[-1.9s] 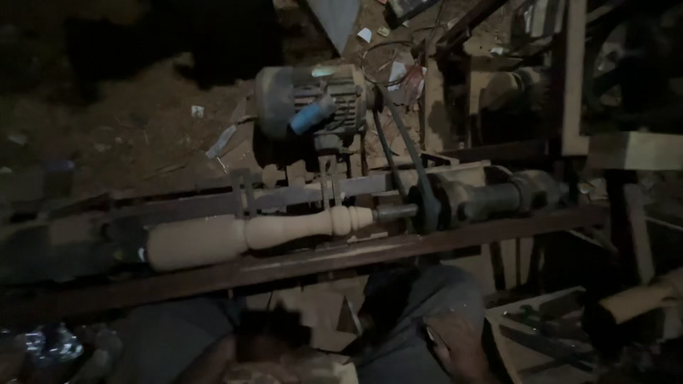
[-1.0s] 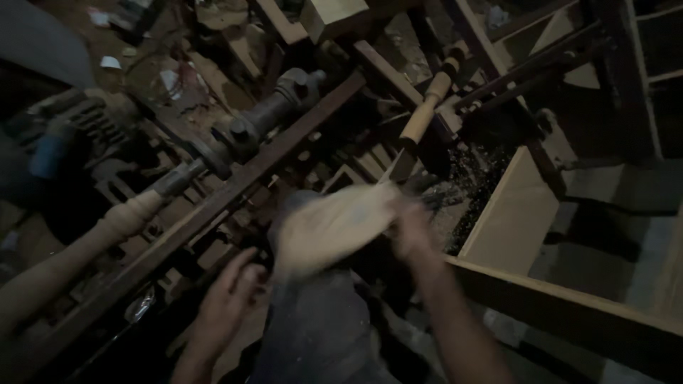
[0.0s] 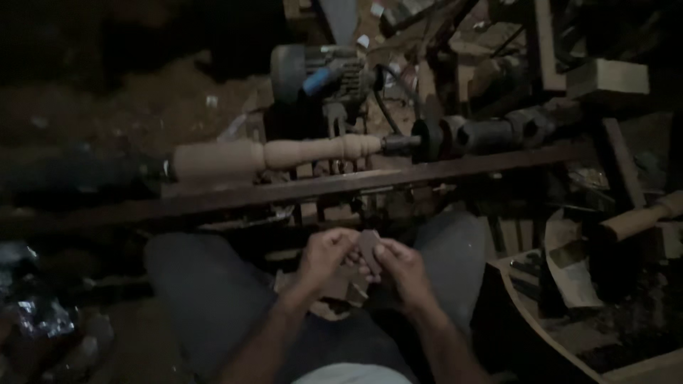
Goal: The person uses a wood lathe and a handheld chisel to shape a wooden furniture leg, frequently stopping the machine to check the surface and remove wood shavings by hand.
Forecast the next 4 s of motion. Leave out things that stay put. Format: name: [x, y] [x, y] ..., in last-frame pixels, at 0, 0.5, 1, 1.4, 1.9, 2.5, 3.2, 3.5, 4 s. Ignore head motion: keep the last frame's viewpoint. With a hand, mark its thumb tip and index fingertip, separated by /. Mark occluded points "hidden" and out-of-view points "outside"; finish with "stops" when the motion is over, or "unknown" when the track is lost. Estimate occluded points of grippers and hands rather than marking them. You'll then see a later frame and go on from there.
small dark sandpaper piece: [368, 250] [354, 238] [387, 146] [365, 138] [371, 144] [375, 147] [366, 144] stops
left hand: [354, 235]/[362, 241] [342, 230]/[345, 229] [207, 252]/[199, 247] [202, 245]/[192, 237] [201, 248]/[191, 244] stops
right hand: [378, 246]/[368, 246] [358, 244]/[353, 237] [390, 156]/[395, 142] [379, 145]/[366, 123] [375, 170]/[367, 140] [374, 174]/[379, 145] [367, 168]/[369, 142] [372, 168]/[370, 143] [374, 163]/[370, 139]

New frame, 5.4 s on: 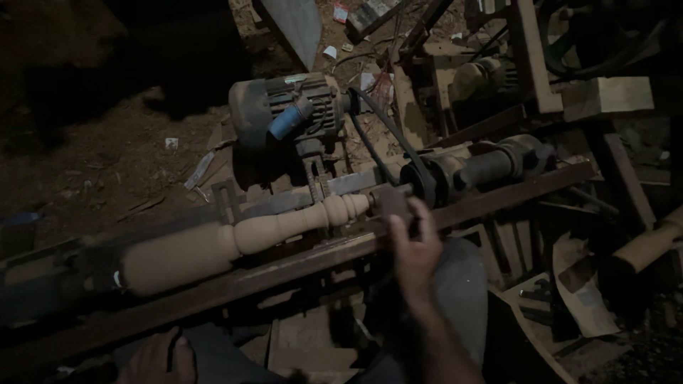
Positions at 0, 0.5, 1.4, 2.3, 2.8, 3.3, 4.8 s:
small dark sandpaper piece: [392, 204] [375, 219] [347, 218] [370, 205] [368, 207] [368, 206] [362, 209]
left hand: [182, 339]/[172, 333] [345, 221]/[357, 195] [331, 213]/[343, 210] [357, 203]/[363, 193] [350, 191]/[360, 192] [351, 192]/[361, 192] [344, 202]/[354, 192]
right hand: [394, 219]/[408, 203] [374, 224]/[374, 218] [346, 232]/[349, 220] [367, 211]/[369, 207] [364, 214]/[367, 210] [365, 212]/[368, 209] [356, 217]/[364, 212]

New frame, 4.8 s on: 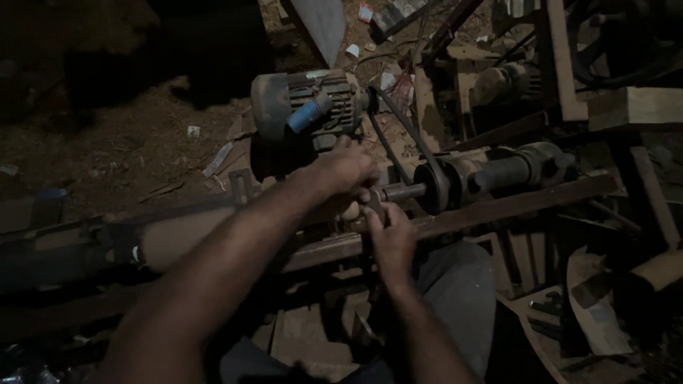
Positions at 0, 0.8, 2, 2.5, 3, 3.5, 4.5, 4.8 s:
small dark sandpaper piece: [375, 203] [372, 201] [377, 199] [371, 205] [357, 212] [353, 209] [385, 201] [365, 206]
left hand: [357, 194]/[367, 185] [363, 198]/[369, 182] [365, 194]/[373, 180] [359, 193]/[369, 191] [345, 211]/[346, 203] [343, 203]/[342, 200] [367, 182]/[383, 179] [354, 191]/[358, 191]
right hand: [368, 209]/[376, 205] [367, 206]/[374, 207] [370, 204]/[377, 205] [371, 218]/[379, 201] [356, 213]/[359, 195] [349, 218]/[357, 199] [386, 212]/[394, 202] [363, 217]/[370, 212]

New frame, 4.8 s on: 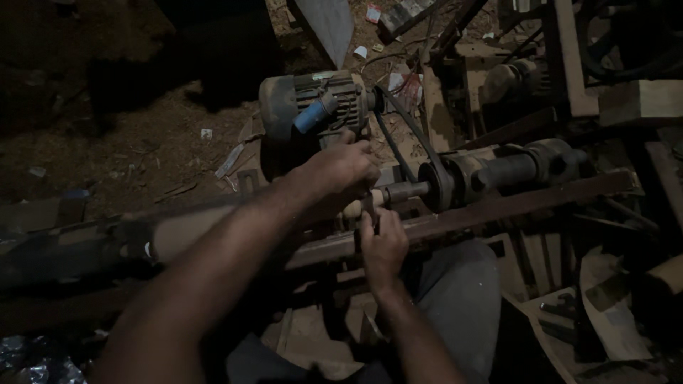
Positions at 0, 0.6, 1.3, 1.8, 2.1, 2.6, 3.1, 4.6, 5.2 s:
small dark sandpaper piece: [368, 204] [364, 205] [350, 210] [346, 211] [349, 210] [362, 200] [361, 202] [364, 202] [383, 195]
left hand: [357, 189]/[362, 188] [354, 192]/[359, 193] [337, 202]/[340, 196] [337, 199]/[339, 197] [338, 196]/[336, 196] [352, 194]/[359, 177] [349, 188]/[353, 184] [356, 192]/[359, 182] [364, 189]/[368, 180]
right hand: [366, 214]/[373, 210] [365, 219]/[370, 204] [351, 219]/[355, 203] [345, 220]/[349, 206] [348, 219]/[351, 207] [366, 212]/[370, 201] [362, 212]/[371, 202] [362, 212]/[371, 210] [383, 210]/[394, 199]

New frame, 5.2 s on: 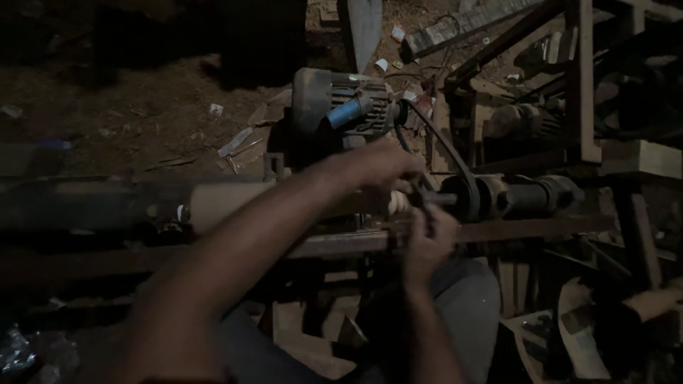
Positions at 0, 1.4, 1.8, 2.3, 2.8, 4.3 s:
small dark sandpaper piece: [417, 198] [383, 199] [390, 200] [401, 195] [393, 198] [420, 192]
left hand: [399, 190]/[404, 182] [378, 185]/[382, 187] [381, 183]/[383, 185] [394, 176]/[400, 177] [385, 192]/[385, 178] [411, 184]/[427, 176]
right hand: [417, 212]/[427, 203] [384, 213]/[393, 206] [386, 213]/[396, 204] [400, 209]/[408, 202] [392, 207]/[404, 195] [422, 208]/[429, 201]

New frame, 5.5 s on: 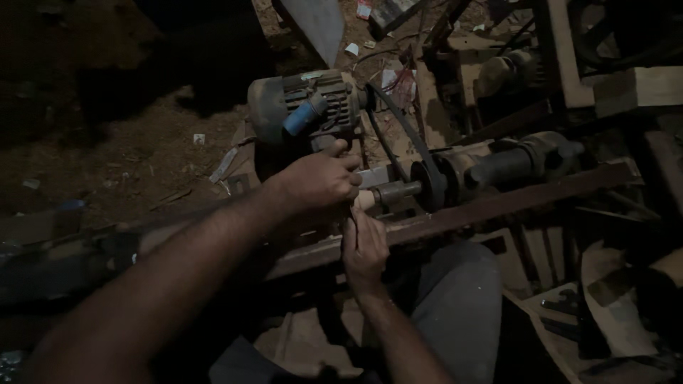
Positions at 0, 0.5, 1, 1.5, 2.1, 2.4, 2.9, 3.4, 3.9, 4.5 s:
small dark sandpaper piece: [350, 207] [331, 217] [359, 202] [360, 201] [364, 201] [379, 221] [309, 342] [316, 332] [295, 326] [261, 212]
left hand: [341, 196]/[342, 196] [312, 211]/[320, 210] [350, 189]/[355, 182] [350, 187]/[355, 184] [355, 184]/[362, 182] [354, 216]/[366, 206] [303, 337]/[305, 340] [305, 331]/[306, 338] [284, 324]/[285, 324] [312, 320]/[304, 325]
right hand: [351, 220]/[356, 208] [339, 231]/[339, 221] [362, 213]/[370, 207] [363, 212]/[370, 206] [367, 211]/[373, 206] [385, 238]/[389, 233] [319, 344]/[313, 327] [317, 340]/[310, 328] [301, 335]/[292, 318] [282, 234]/[270, 201]

